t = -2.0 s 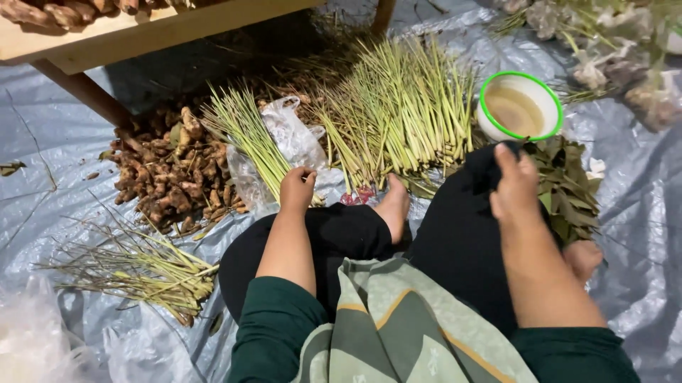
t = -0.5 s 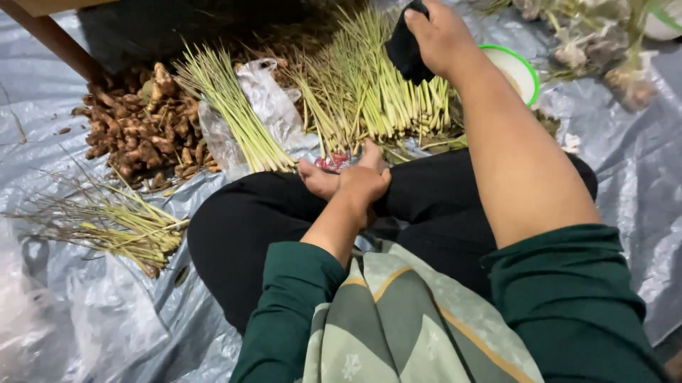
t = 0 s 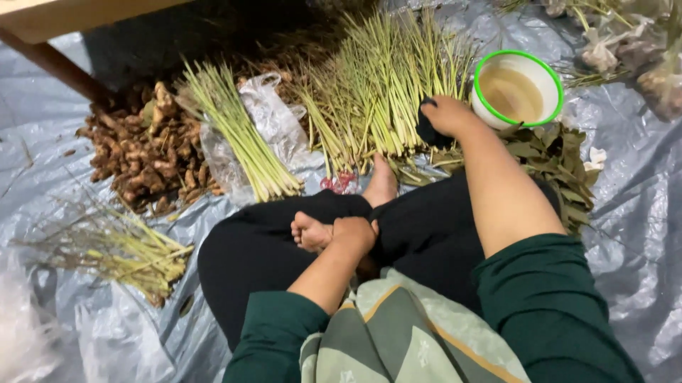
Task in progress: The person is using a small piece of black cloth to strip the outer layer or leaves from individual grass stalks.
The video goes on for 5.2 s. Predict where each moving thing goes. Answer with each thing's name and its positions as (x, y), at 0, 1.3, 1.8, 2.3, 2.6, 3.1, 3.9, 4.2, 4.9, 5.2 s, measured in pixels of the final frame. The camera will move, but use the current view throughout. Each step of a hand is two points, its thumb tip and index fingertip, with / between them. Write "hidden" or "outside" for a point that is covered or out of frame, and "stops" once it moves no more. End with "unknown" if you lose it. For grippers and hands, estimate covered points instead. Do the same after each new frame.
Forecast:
small black cloth: (430, 126) (402, 111) (402, 113) (402, 111) (391, 130) (391, 97) (370, 123) (407, 98) (493, 68) (362, 118)
thin lemongrass stalk: hidden hidden hidden hidden (378, 64) (295, 68) (391, 96) (412, 100) (319, 81) (328, 58)
right hand: (424, 106)/(429, 108) (400, 113)/(408, 112) (397, 115)/(406, 116) (400, 97)/(400, 105) (385, 121)/(385, 124) (405, 90)/(397, 103) (376, 118)/(375, 122) (417, 90)/(415, 95) (509, 67)/(496, 63) (380, 117)/(375, 126)

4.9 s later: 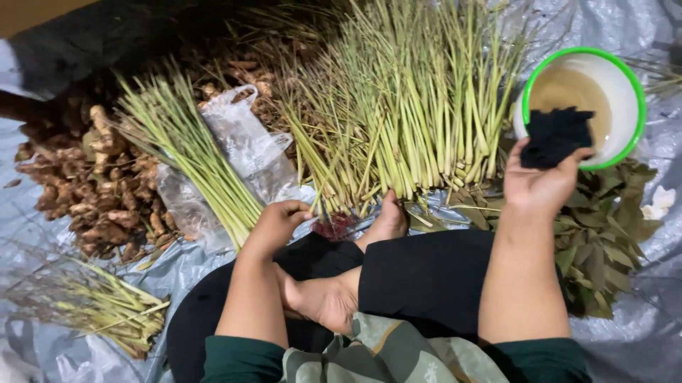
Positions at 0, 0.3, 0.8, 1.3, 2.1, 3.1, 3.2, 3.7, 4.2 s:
small black cloth: (555, 136) (363, 185) (371, 189) (365, 197) (461, 152) (356, 200) (341, 215) (340, 230) (339, 228)
thin lemongrass stalk: (306, 133) (315, 108) (406, 148) (402, 140) (420, 184) (350, 150) (379, 113) (237, 159) (233, 174)
left hand: (308, 217)/(311, 216) (340, 223)/(337, 214) (357, 239)/(350, 234) (353, 238)/(347, 233) (331, 239)/(324, 230) (339, 225)/(336, 223) (338, 230)/(339, 230) (323, 205)/(321, 210) (319, 201)/(318, 208)
right hand: (581, 146)/(561, 127) (387, 187)/(381, 195) (379, 181)/(377, 187) (368, 197)/(370, 193) (474, 139)/(468, 143) (372, 196)/(369, 202) (349, 214)/(351, 217) (340, 230)/(350, 228) (332, 223)/(360, 234)

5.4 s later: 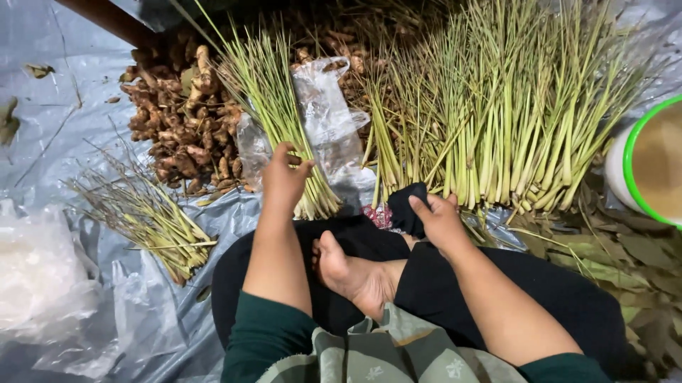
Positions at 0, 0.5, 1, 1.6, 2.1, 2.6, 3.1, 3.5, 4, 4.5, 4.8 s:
small black cloth: (407, 207) (407, 207) (398, 206) (383, 224) (403, 209) (399, 213) (402, 212) (401, 211) (402, 207) (460, 166) (424, 186)
thin lemongrass stalk: (243, 77) (274, 117) hidden hidden hidden hidden hidden hidden hidden hidden hidden
thicker lemongrass stalk: hidden hidden hidden hidden hidden hidden hidden hidden (424, 97) (360, 99) (349, 108)
left hand: (314, 165)/(297, 150) (325, 167)/(314, 169) (334, 170)/(330, 161) (402, 190)/(407, 182) (419, 166)/(420, 145) (425, 170)/(427, 168) (432, 171)/(422, 172) (441, 177)/(427, 182) (438, 169)/(426, 168) (376, 188)/(380, 178) (384, 200)/(384, 173)
right hand: (411, 200)/(410, 206) (416, 195)/(411, 202) (405, 199)/(407, 203) (379, 231)/(383, 221) (399, 214)/(401, 215) (398, 212)/(398, 221) (401, 209)/(402, 222) (396, 209)/(397, 217) (397, 205)/(400, 215) (484, 151)/(468, 158) (433, 168)/(433, 165)

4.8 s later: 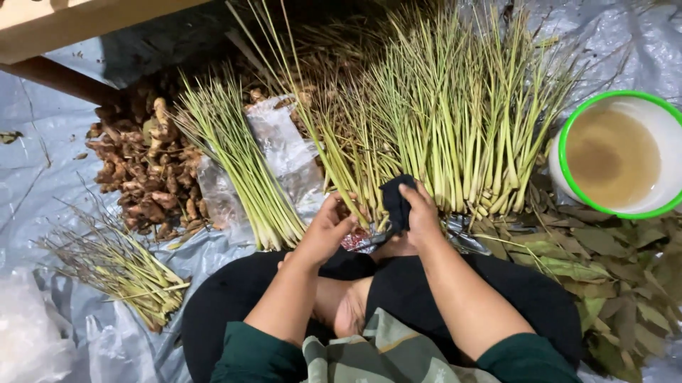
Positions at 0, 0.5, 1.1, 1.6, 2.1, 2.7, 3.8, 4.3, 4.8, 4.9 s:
small black cloth: (396, 201) (403, 223) (404, 217) (393, 226) (392, 221) (386, 230) stops
thicker lemongrass stalk: (315, 136) (398, 153) (429, 152) (416, 150) (338, 145) (331, 142) (285, 153) (255, 196) (260, 210) (260, 210)
left hand: (359, 218)/(356, 193) (372, 237)/(383, 216) (375, 241)/(382, 220) (374, 237)/(376, 218) (378, 229)/(368, 224) (368, 217)/(361, 217) (356, 208)/(355, 208) (353, 206)/(353, 205) (348, 207)/(344, 205) (351, 207)/(343, 205)
right hand: (402, 183)/(402, 181) (396, 194)/(395, 192) (404, 192)/(401, 194) (384, 216)/(383, 213) (378, 217)/(383, 210) (370, 221)/(373, 213) (372, 215)/(375, 214) (395, 199)/(391, 198) (403, 196)/(397, 195) (405, 195)/(398, 195)

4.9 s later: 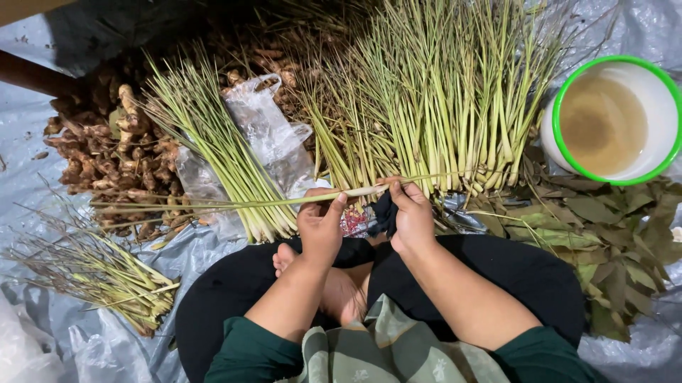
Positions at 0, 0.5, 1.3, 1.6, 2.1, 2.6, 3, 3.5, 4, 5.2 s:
small black cloth: (385, 213) (400, 190) (373, 220) (372, 220) (388, 211) (383, 214) (382, 218) (376, 219) (392, 208) (353, 196)
thicker lemongrass stalk: (250, 204) (222, 185) (257, 153) (252, 149) (226, 166) (253, 162) (239, 177) (240, 179) (249, 151) (386, 111)
left hand: (344, 195)/(336, 194) (304, 185)/(297, 172) (345, 196)/(338, 184) (348, 196)/(337, 187) (319, 180)/(305, 178) (357, 199)/(344, 187) (361, 203)/(358, 199) (362, 205)/(359, 204) (344, 194)/(342, 188) (367, 217)/(370, 211)
right hand: (398, 179)/(391, 179) (407, 167)/(411, 149) (366, 203)/(365, 206) (371, 199)/(371, 209) (385, 190)/(391, 198) (364, 206)/(365, 200) (367, 205)/(367, 204) (369, 201)/(370, 208) (394, 180)/(395, 181) (385, 189)/(367, 211)

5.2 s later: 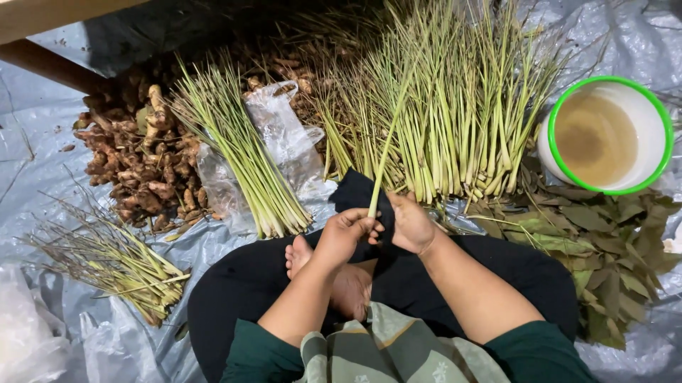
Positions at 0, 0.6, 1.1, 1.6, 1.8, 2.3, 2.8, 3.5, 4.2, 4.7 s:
small black cloth: (360, 198) (382, 210) (371, 212) (376, 211) (369, 210) (387, 209) (400, 210) (375, 210) (384, 211) (444, 181)
thicker lemongrass stalk: (395, 117) (428, 127) (419, 128) (440, 137) (415, 132) (403, 131) (376, 130) (426, 136) (431, 131) (459, 165)
left hand: (373, 219)/(376, 213) (387, 231)/(385, 241) (373, 229)/(375, 236) (379, 225)/(380, 226) (374, 225)/(376, 226) (388, 230)/(386, 236) (383, 224)/(385, 224) (378, 222)/(382, 236) (385, 227)/(387, 236) (404, 244)/(400, 231)
right hand: (392, 192)/(374, 213) (406, 185)/(392, 192) (388, 197)/(385, 192) (391, 197)/(392, 199) (370, 211)/(383, 197) (421, 189)/(393, 179) (406, 181)/(404, 188) (411, 190)/(383, 187) (408, 188)/(402, 194) (457, 162)/(451, 166)

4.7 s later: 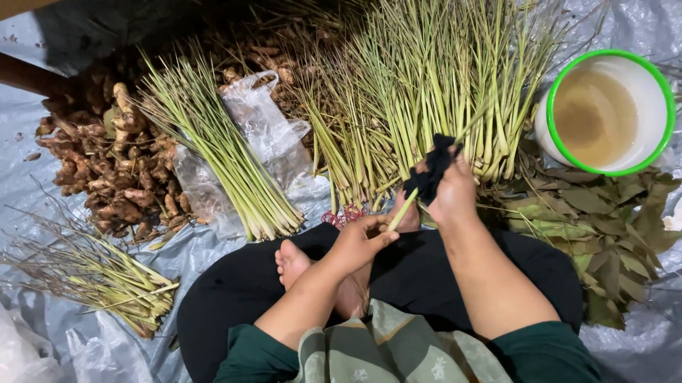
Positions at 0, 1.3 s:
small black cloth: (433, 170) (476, 153)
thicker lemongrass stalk: (448, 152) (456, 174)
left hand: (396, 237)/(391, 223) (382, 253)/(382, 254)
right hand: (445, 150)/(439, 154) (502, 127)/(493, 125)

